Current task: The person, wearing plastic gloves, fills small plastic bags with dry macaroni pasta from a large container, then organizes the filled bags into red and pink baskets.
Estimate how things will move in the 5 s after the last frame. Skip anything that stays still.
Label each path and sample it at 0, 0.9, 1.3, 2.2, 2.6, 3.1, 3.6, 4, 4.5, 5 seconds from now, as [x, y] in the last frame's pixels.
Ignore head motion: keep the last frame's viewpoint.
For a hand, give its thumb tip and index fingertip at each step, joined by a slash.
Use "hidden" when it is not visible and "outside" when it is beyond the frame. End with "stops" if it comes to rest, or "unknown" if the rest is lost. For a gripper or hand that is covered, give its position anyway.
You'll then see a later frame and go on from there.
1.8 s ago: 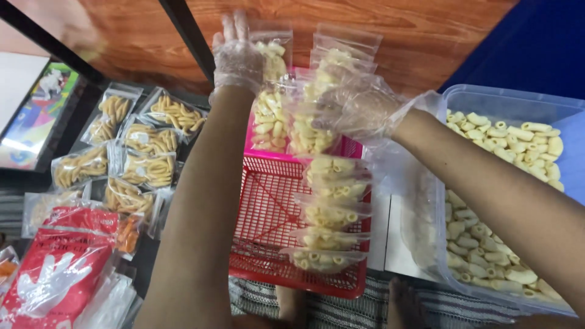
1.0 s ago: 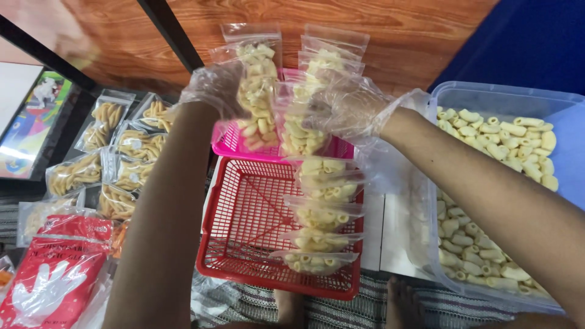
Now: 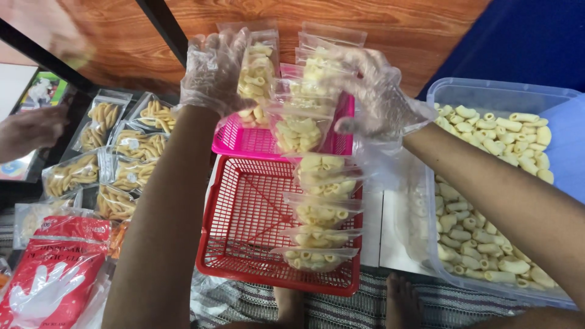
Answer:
left hand: [258, 104]/[245, 30] [264, 84]/[285, 57] [258, 89]/[284, 64] [254, 98]/[275, 73] [253, 99]/[274, 74] [245, 93]/[275, 60] [243, 80]/[238, 33] [251, 96]/[240, 49] [253, 119]/[243, 50] [250, 122]/[240, 54]
right hand: [336, 131]/[320, 86] [339, 94]/[333, 51] [338, 89]/[332, 50] [338, 89]/[340, 64] [334, 108]/[340, 81] [345, 74]/[342, 45] [342, 75]/[343, 43] [342, 66]/[348, 32] [329, 152]/[343, 104] [347, 173]/[359, 127]

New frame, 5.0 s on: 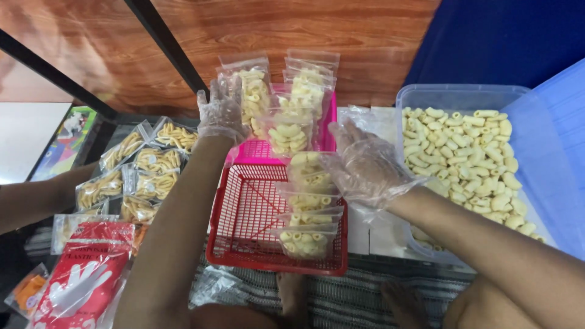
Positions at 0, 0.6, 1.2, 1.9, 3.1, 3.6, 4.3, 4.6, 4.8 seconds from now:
left hand: [249, 133]/[238, 79] [246, 126]/[243, 78] [279, 138]/[286, 132] [282, 153]/[282, 156] [262, 196]/[264, 183] [275, 187]/[276, 193] [309, 223]/[307, 197] [337, 218]/[333, 192] [357, 217]/[353, 190]
right hand: [323, 163]/[333, 127] [328, 164]/[330, 124] [340, 157]/[329, 138] [339, 171]/[326, 145] [336, 163]/[342, 162] [311, 181]/[312, 176] [328, 206]/[334, 202] [345, 184]/[342, 181] [392, 181]/[395, 176]

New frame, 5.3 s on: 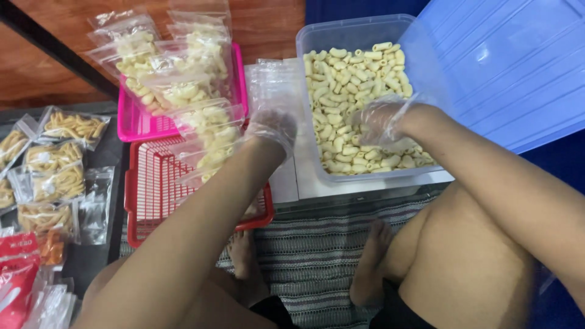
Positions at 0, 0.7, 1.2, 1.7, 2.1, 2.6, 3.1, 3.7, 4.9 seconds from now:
small clear zip bag: hidden hidden [274, 83] [275, 78] [334, 43] [354, 88] [368, 79] [370, 111] [354, 104]
left hand: [288, 148]/[287, 130] [291, 127]/[293, 135] [289, 109]/[290, 103] [277, 95]/[274, 94] [329, 35]/[316, 47] [331, 82]/[327, 88] [340, 88]/[313, 48] [382, 146]/[378, 79] [381, 117]/[348, 74]
right hand: [356, 147]/[370, 132] [338, 171]/[345, 142] [360, 164]/[356, 132] [367, 140]/[360, 110] [358, 105]/[368, 59] [389, 73]/[389, 68] [403, 70]/[411, 64] [371, 110]/[370, 106] [367, 112]/[362, 109]

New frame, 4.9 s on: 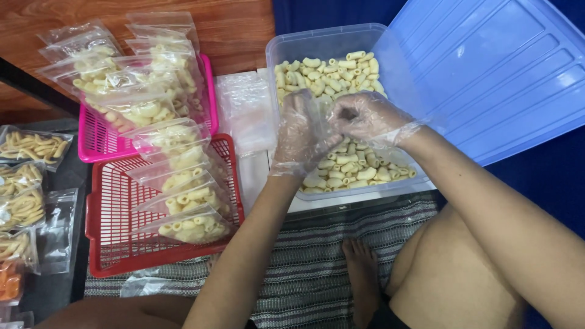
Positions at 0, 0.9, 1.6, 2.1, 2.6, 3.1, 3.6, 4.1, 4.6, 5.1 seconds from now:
small clear zip bag: [322, 119] [326, 111] [329, 115] [329, 115] [330, 116] [330, 114] [331, 112] [329, 114] [320, 111] [330, 107]
left hand: [349, 133]/[312, 89] [333, 115]/[337, 113] [330, 128]/[331, 119] [328, 123]/[335, 117] [330, 128]/[331, 125] [331, 128]/[332, 127] [331, 128]/[332, 129] [333, 128]/[335, 128] [327, 129]/[327, 127] [336, 133]/[328, 129]
right hand: [335, 127]/[331, 124] [325, 107]/[325, 84] [329, 107]/[329, 85] [332, 114]/[323, 90] [332, 115]/[324, 91] [331, 113]/[323, 90] [334, 113]/[324, 92] [337, 114]/[324, 96] [324, 123]/[316, 87] [325, 119]/[308, 85]

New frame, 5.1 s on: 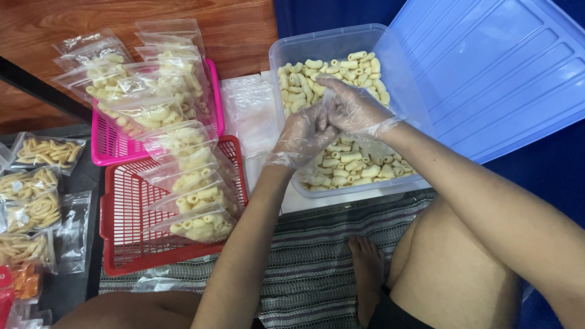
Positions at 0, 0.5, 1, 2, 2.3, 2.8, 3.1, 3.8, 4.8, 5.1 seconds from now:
small clear zip bag: [333, 105] [340, 96] [325, 96] [328, 103] [328, 92] [318, 91] [314, 89] [326, 118] [339, 110] [341, 118]
left hand: [338, 130]/[331, 126] [332, 127]/[327, 138] [326, 124]/[322, 132] [328, 130]/[322, 127] [336, 132]/[329, 126] [341, 142]/[335, 123] [341, 147]/[338, 120] [341, 138]/[336, 93] [356, 127]/[343, 82] [357, 138]/[353, 86]
right hand: [328, 117]/[311, 84] [333, 123]/[312, 85] [331, 122]/[337, 125] [317, 141]/[318, 110] [301, 134]/[307, 105] [304, 116]/[309, 88] [309, 123]/[308, 97] [320, 111]/[327, 140] [367, 97]/[367, 84] [347, 143]/[349, 122]

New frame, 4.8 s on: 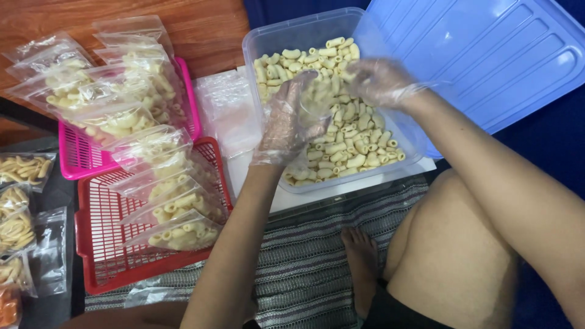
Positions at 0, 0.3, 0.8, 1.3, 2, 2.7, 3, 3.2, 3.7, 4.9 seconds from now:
small clear zip bag: [315, 103] [319, 112] [316, 111] [313, 108] [312, 108] [319, 109] [315, 112] [314, 112] [315, 110] [288, 119]
handful of macaroni pieces: hidden hidden hidden [340, 50] [337, 58] [335, 66] [339, 71] [326, 84] [316, 118] [292, 122]
left hand: [334, 120]/[317, 74] [336, 132]/[327, 78] [336, 134]/[321, 72] [337, 125]/[310, 73] [329, 126]/[307, 73] [338, 128]/[314, 77] [337, 124]/[312, 79] [338, 126]/[321, 90] [333, 123]/[309, 79] [281, 96]/[258, 62]
right hand: [344, 87]/[344, 74] [330, 135]/[331, 114] [319, 124]/[318, 117] [334, 61]/[331, 43] [319, 139]/[315, 117] [326, 75]/[326, 82] [338, 72]/[328, 65] [335, 78]/[317, 49] [349, 54]/[353, 55] [275, 157]/[284, 117]

